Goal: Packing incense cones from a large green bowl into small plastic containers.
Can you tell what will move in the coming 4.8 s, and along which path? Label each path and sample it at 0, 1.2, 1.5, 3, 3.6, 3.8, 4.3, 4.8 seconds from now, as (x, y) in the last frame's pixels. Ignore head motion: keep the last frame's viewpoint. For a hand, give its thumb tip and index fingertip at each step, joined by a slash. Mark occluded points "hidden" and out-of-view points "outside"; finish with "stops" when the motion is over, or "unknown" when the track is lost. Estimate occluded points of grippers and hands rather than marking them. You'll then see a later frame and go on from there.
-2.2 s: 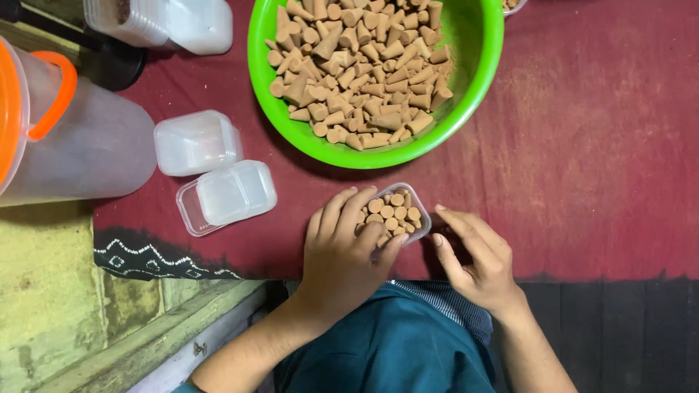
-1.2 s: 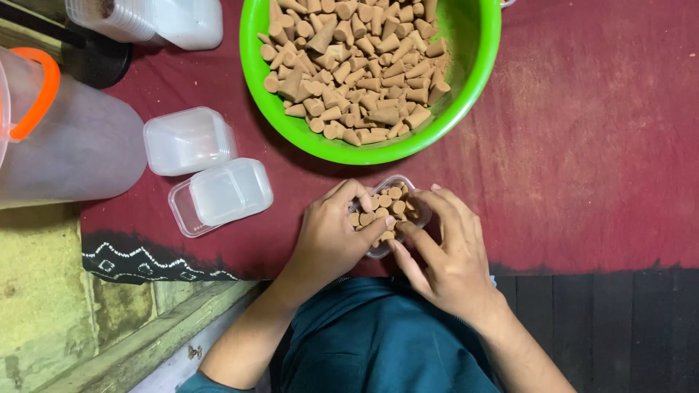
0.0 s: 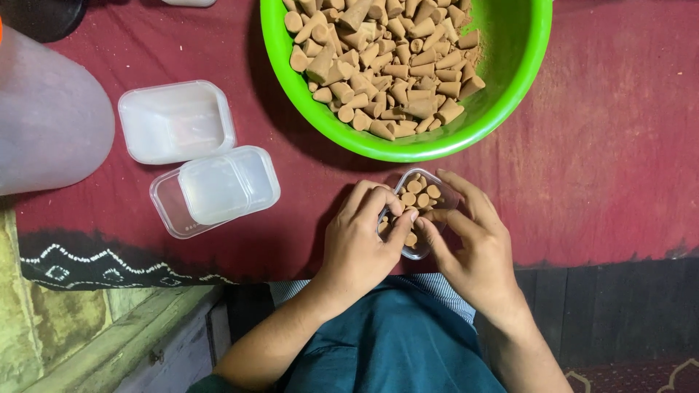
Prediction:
small clear plastic container of incense cones: (416, 212) (416, 221) (421, 226) (418, 224) (423, 223) stops
left hand: (410, 217)/(393, 219) (410, 222)/(396, 218) (417, 240)/(404, 219) (418, 242)/(399, 219) (428, 232)/(402, 221) stops
right hand: (420, 222)/(424, 220) (421, 234)/(418, 232) (439, 242)/(433, 231) (425, 232)/(444, 224) (428, 227)/(438, 220) (434, 220)/(438, 219) (438, 255)/(440, 243) (448, 246)/(451, 227)

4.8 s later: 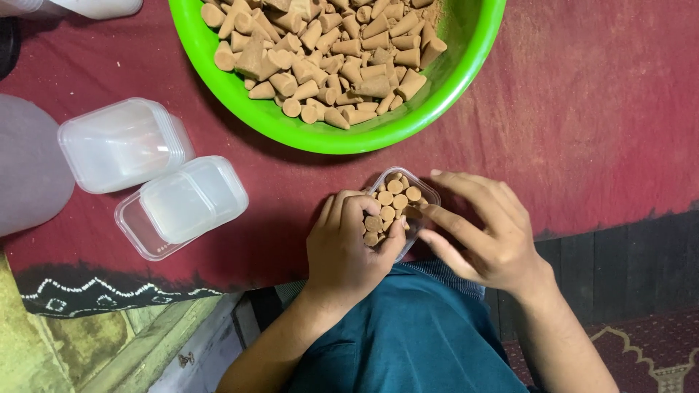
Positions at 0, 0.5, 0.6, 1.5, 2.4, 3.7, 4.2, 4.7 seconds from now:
right hand: (420, 236)/(423, 214) (417, 245)/(416, 221) (426, 244)/(426, 217) outside unknown

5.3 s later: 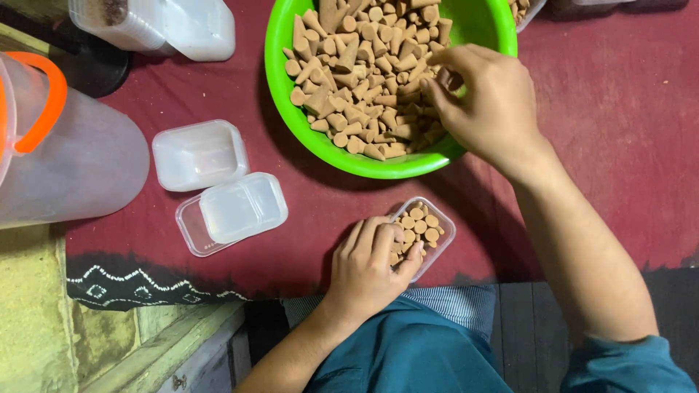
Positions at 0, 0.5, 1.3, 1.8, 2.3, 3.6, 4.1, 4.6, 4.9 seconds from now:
small clear plastic container of incense cones: (416, 238) (414, 238) (414, 236) (417, 235) (417, 235) (412, 237) (408, 235) (403, 231) (396, 225)
brown incense cone: hidden hidden (442, 144) (435, 248) (429, 242) hidden hidden hidden hidden
left hand: (414, 243)/(398, 240) (414, 244)/(394, 241) (412, 242)/(394, 241) (417, 238)/(396, 242) (418, 240)/(400, 242) (402, 254)/(388, 227) (403, 258)/(381, 226) (391, 260)/(370, 214) (381, 249)/(381, 236)
right hand: (426, 77)/(428, 64) (375, 5)/(361, 4) (449, 148)/(463, 134) (443, 257)/(441, 255) (426, 252)/(435, 256) (417, 254)/(424, 201) (399, 231)/(406, 189) (411, 230)/(413, 197) (414, 252)/(404, 212)

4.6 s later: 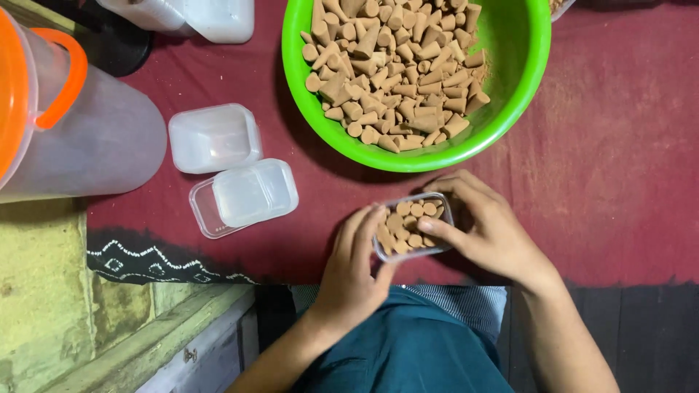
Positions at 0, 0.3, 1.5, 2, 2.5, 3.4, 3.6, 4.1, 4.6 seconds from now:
small clear plastic container of incense cones: (413, 226) (405, 220) (396, 232) (402, 230) (402, 222) stops
left hand: (398, 255)/(379, 207) (388, 243)/(389, 230) (375, 264)/(382, 253) (376, 263)/(377, 241) (385, 251)/(378, 226) (391, 256)/(379, 220) (388, 255)/(378, 220) (378, 247)/(363, 213) (367, 242)/(363, 216)
right hand: (421, 226)/(425, 193) (422, 249)/(415, 207) (413, 246)/(416, 240) (428, 246)/(427, 239) (424, 252)/(427, 226) (438, 235)/(434, 222) (433, 241)/(428, 218) (409, 268)/(406, 249) (376, 238)/(376, 241)

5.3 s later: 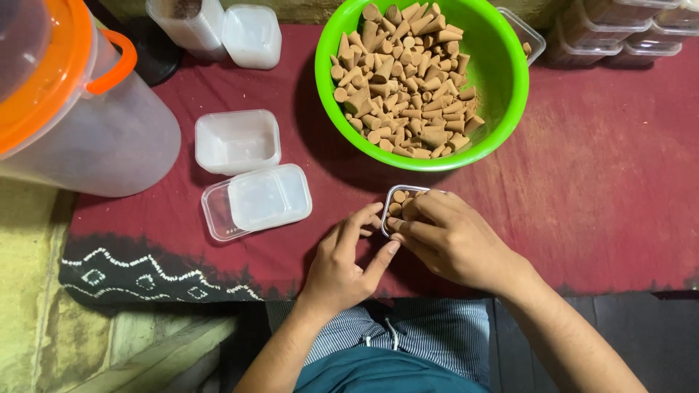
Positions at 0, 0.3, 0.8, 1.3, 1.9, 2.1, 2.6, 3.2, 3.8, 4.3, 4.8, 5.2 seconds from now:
small clear plastic container of incense cones: (421, 213) (424, 217) (423, 218) (421, 216) (418, 212) (417, 210) (419, 207) (420, 209) (434, 213) (440, 216) (443, 214) (436, 212)
brown incense cone: hidden hidden hidden hidden hidden hidden hidden hidden (421, 197) (427, 205) (443, 201) (423, 202)
left hand: (394, 244)/(378, 204) (395, 223)/(381, 196) (393, 219)/(394, 191) (395, 220)/(398, 193) (398, 220)/(401, 184) (396, 218)/(399, 186) (394, 221)/(399, 187) (399, 216)/(401, 191) (406, 223)/(395, 200) (422, 217)/(417, 207) (412, 210)/(412, 200) (408, 212)/(411, 199)
right hand: (397, 235)/(414, 239) (434, 251)/(459, 178) (436, 247)/(448, 187) (418, 257)/(418, 229) (411, 253)/(403, 227) (411, 254)/(408, 231) (415, 224)/(409, 230) (414, 243)/(408, 234) (460, 215)/(461, 195) (441, 223)/(432, 206) (448, 219)/(455, 199) (429, 220)/(429, 208)

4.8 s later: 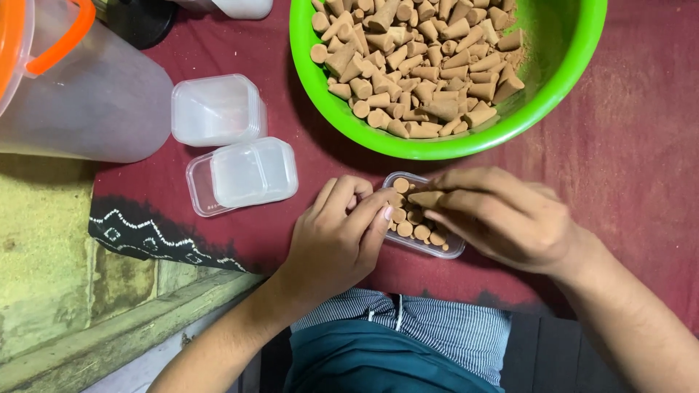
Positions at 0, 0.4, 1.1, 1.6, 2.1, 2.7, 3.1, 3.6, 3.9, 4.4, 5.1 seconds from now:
brown incense cone: (426, 199) (404, 196) (407, 200) (441, 200) (447, 205) (417, 202) (409, 201) (412, 196) hidden hidden hidden
left hand: (382, 208)/(391, 193) (381, 208)/(391, 190) (375, 191)/(377, 214) (398, 203)/(368, 201) (405, 202)/(393, 209) (393, 207)/(384, 199) (386, 196)/(382, 180) (391, 197)/(382, 173) (422, 228)/(388, 177) (436, 211)/(406, 178) (436, 243)/(409, 185)
right hand: (432, 221)/(443, 198) (410, 219)/(412, 203) (427, 222)/(411, 206) (453, 215)/(448, 203) (455, 222)/(451, 208) (425, 214)/(428, 208) (413, 219)/(414, 210) (435, 205)/(419, 196) (432, 204)/(432, 180) (417, 207)/(443, 203) (420, 219)/(430, 201)

